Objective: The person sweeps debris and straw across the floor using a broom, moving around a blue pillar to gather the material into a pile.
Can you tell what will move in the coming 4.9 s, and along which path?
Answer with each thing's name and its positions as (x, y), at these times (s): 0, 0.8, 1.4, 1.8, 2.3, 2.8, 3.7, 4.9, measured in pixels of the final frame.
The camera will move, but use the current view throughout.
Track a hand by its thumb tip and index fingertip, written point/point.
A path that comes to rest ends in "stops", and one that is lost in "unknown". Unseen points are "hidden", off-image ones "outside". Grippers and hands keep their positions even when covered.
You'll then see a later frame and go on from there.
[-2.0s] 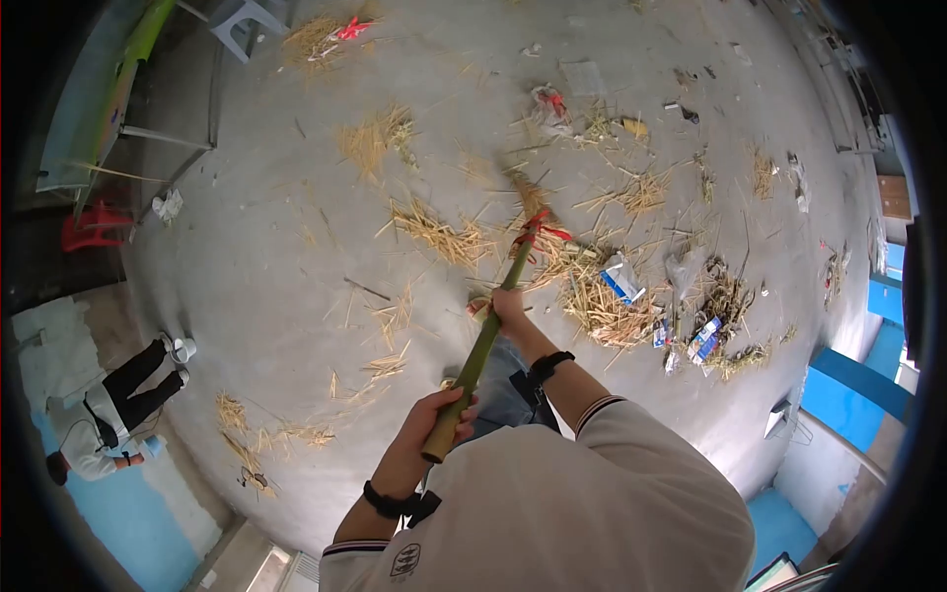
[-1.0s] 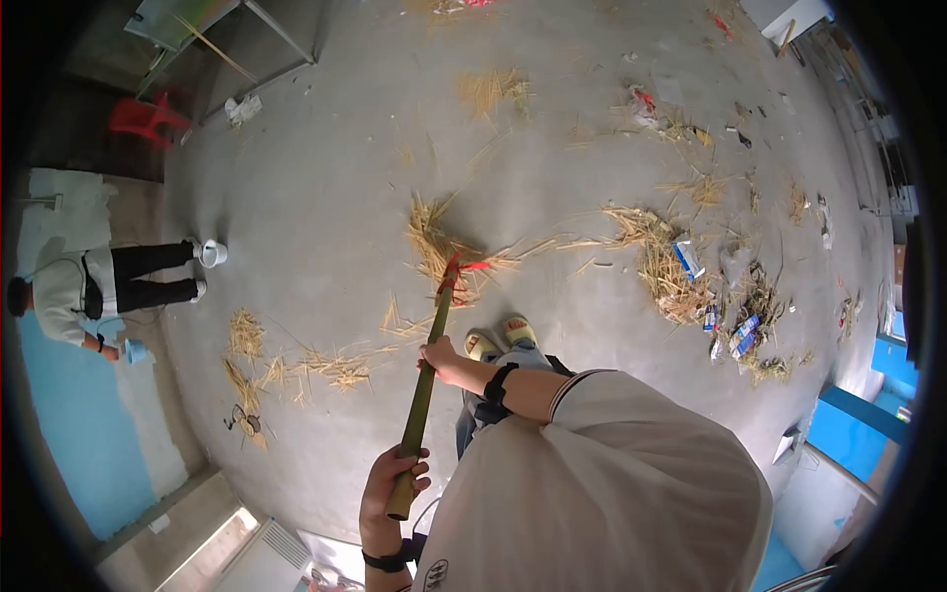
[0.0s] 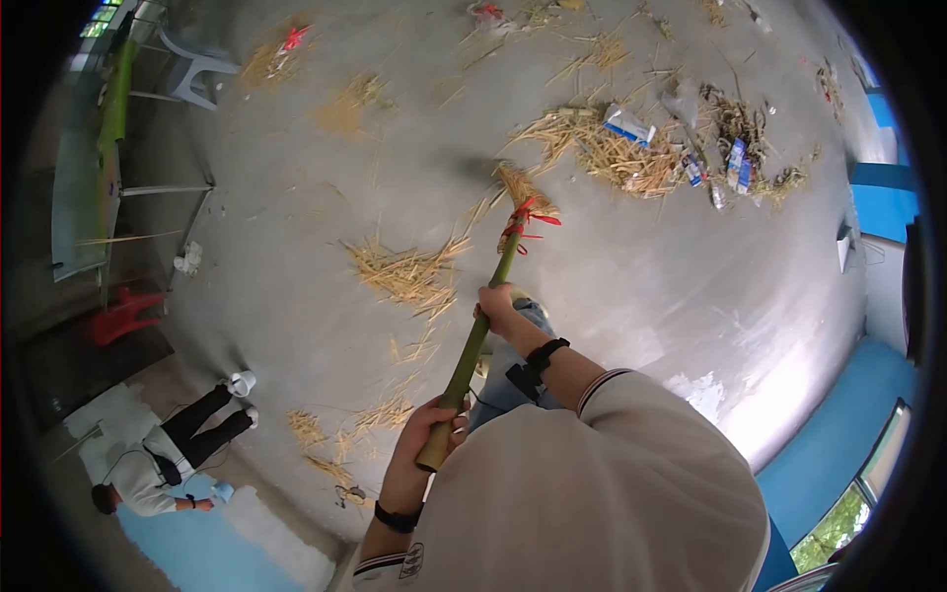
bamboo broom with red ribbon: (497, 280) (364, 465) (414, 442) (385, 445) (349, 490) (314, 495) (312, 444) (357, 520)
large pile of loose straw: (407, 274) (335, 371) (330, 395) (330, 395) (306, 419) (291, 450) (311, 397) (362, 440)
left hand: (450, 413)/(463, 399) (380, 550)/(382, 536) (394, 515)/(400, 505) (355, 547)/(363, 535) (345, 566)/(352, 559) (312, 566)/(319, 553) (308, 509)/(314, 500) (359, 577)/(361, 559)
right hand: (482, 291)/(489, 290) (379, 450)/(382, 448) (423, 409)/(426, 412) (402, 430)/(404, 427) (366, 479)/(371, 475) (331, 472)/(336, 472) (331, 421)/(333, 421) (371, 485)/(375, 486)

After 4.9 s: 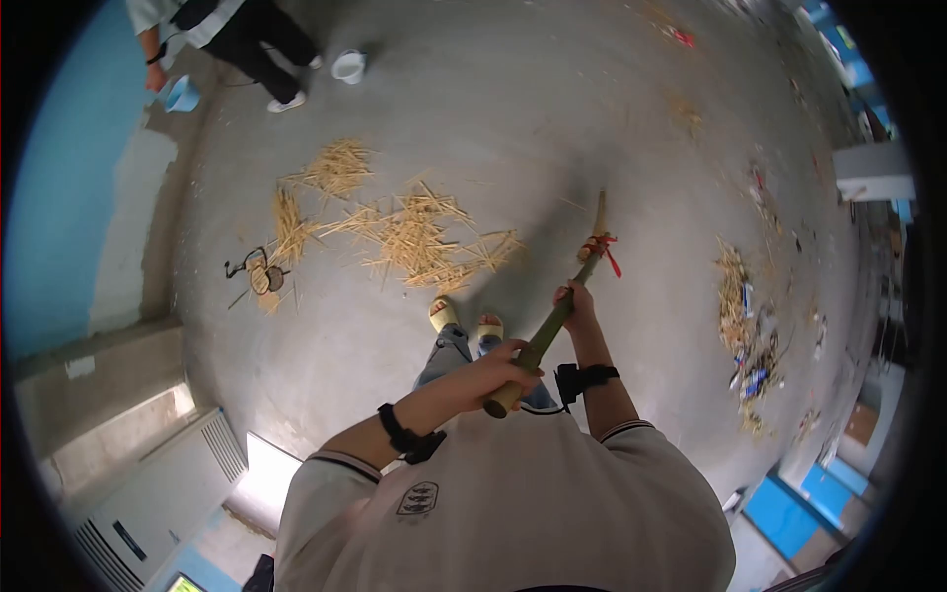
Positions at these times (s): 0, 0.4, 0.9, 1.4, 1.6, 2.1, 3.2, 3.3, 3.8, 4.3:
bamboo broom with red ribbon: (571, 293) (610, 348) (501, 322) (305, 280) (265, 264) (328, 307) (236, 304) (227, 302) (239, 343) (267, 363)
large pile of loose straw: (419, 241) (419, 241) (419, 241) (359, 219) (292, 203) (223, 239) (222, 237) (216, 234) (330, 208) (330, 208)
left hand: (533, 380)/(535, 351) (596, 392)/(588, 381) (430, 397)/(433, 379) (224, 353)/(239, 339) (196, 337)/(209, 324) (235, 380)/(253, 356) (160, 354)/(176, 346) (149, 354)/(165, 346) (151, 373)/(169, 361) (167, 385)/(187, 375)
right hand: (567, 279)/(568, 285) (598, 334)/(601, 338) (475, 321)/(480, 325) (309, 284)/(319, 284) (277, 269)/(282, 271) (353, 297)/(355, 301) (251, 300)/(256, 302) (243, 300)/(248, 302) (263, 328)/(266, 330) (285, 345)/(286, 348)

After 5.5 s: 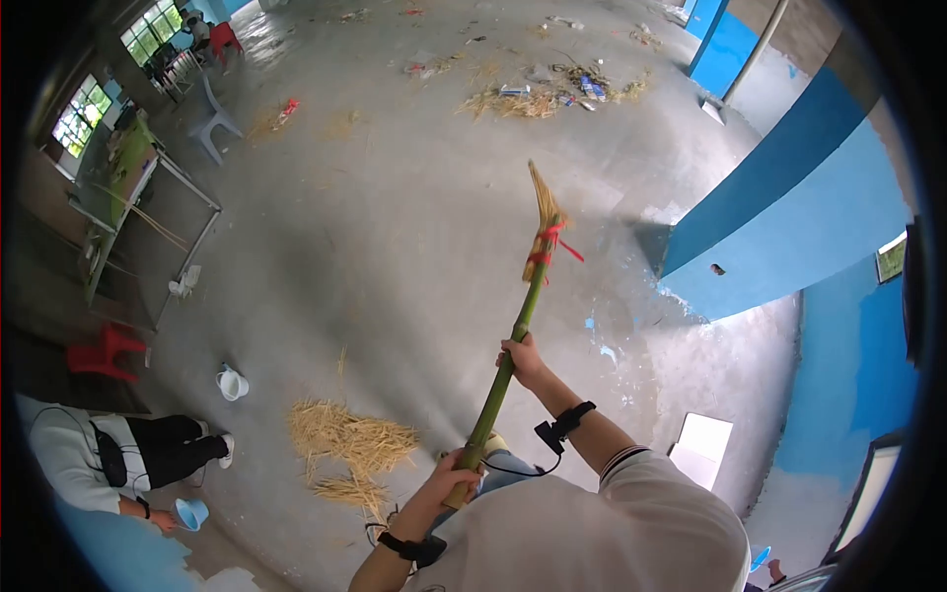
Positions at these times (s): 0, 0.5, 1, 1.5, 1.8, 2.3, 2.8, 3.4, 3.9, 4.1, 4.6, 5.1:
bamboo broom with red ribbon: (522, 324) (456, 349) (408, 222) (352, 255) (307, 337) (288, 450) (260, 267) (288, 190) (272, 314) (259, 373) (239, 415) (261, 347)
large pile of loose straw: (349, 447) (349, 447) (349, 447) (349, 447) (349, 447) (249, 432) (337, 452) stops
left hand: (478, 472)/(483, 450) (410, 452)/(415, 446) (390, 288)/(400, 282) (326, 291)/(342, 288) (295, 387)/(311, 380) (289, 514)/(296, 497) (241, 324)/(253, 315) (273, 201)/(282, 201) (243, 346)/(251, 339) (248, 417)/(255, 407) (232, 450)/(237, 444) (239, 380)/(244, 375)
right hand: (501, 342)/(512, 331) (453, 358)/(456, 357) (414, 238)/(418, 237) (360, 286)/(375, 288) (324, 370)/(341, 361) (320, 472)/(328, 466) (278, 293)/(283, 292) (296, 212)/(304, 207) (308, 353)/(299, 333) (285, 396)/(298, 396) (270, 434)/(275, 418) (296, 357)/(295, 353)

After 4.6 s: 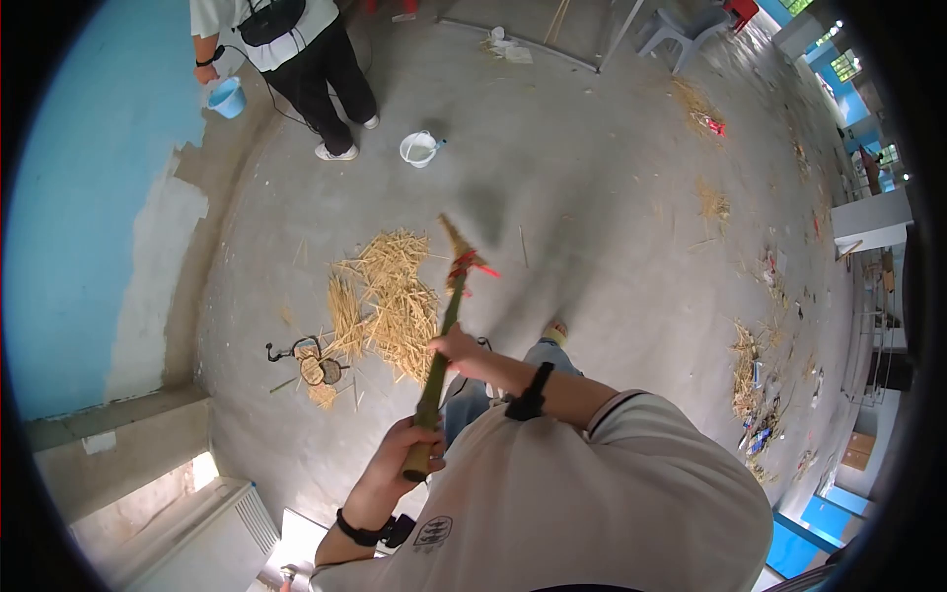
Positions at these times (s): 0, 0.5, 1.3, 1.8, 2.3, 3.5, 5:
bamboo broom with red ribbon: (447, 330) (532, 312) (512, 319) (655, 265) (662, 246) (799, 442) (775, 241)
left hand: (436, 435)/(440, 421) (513, 366)/(518, 365) (517, 399)/(535, 400) (638, 260)/(627, 272) (640, 236)/(634, 240) (783, 448)/(780, 449) (788, 247)/(785, 249)
right hand: (427, 344)/(443, 327) (516, 323)/(520, 316) (478, 332)/(481, 327) (681, 272)/(674, 272) (700, 262)/(694, 265) (817, 449)/(808, 451) (761, 237)/(757, 239)

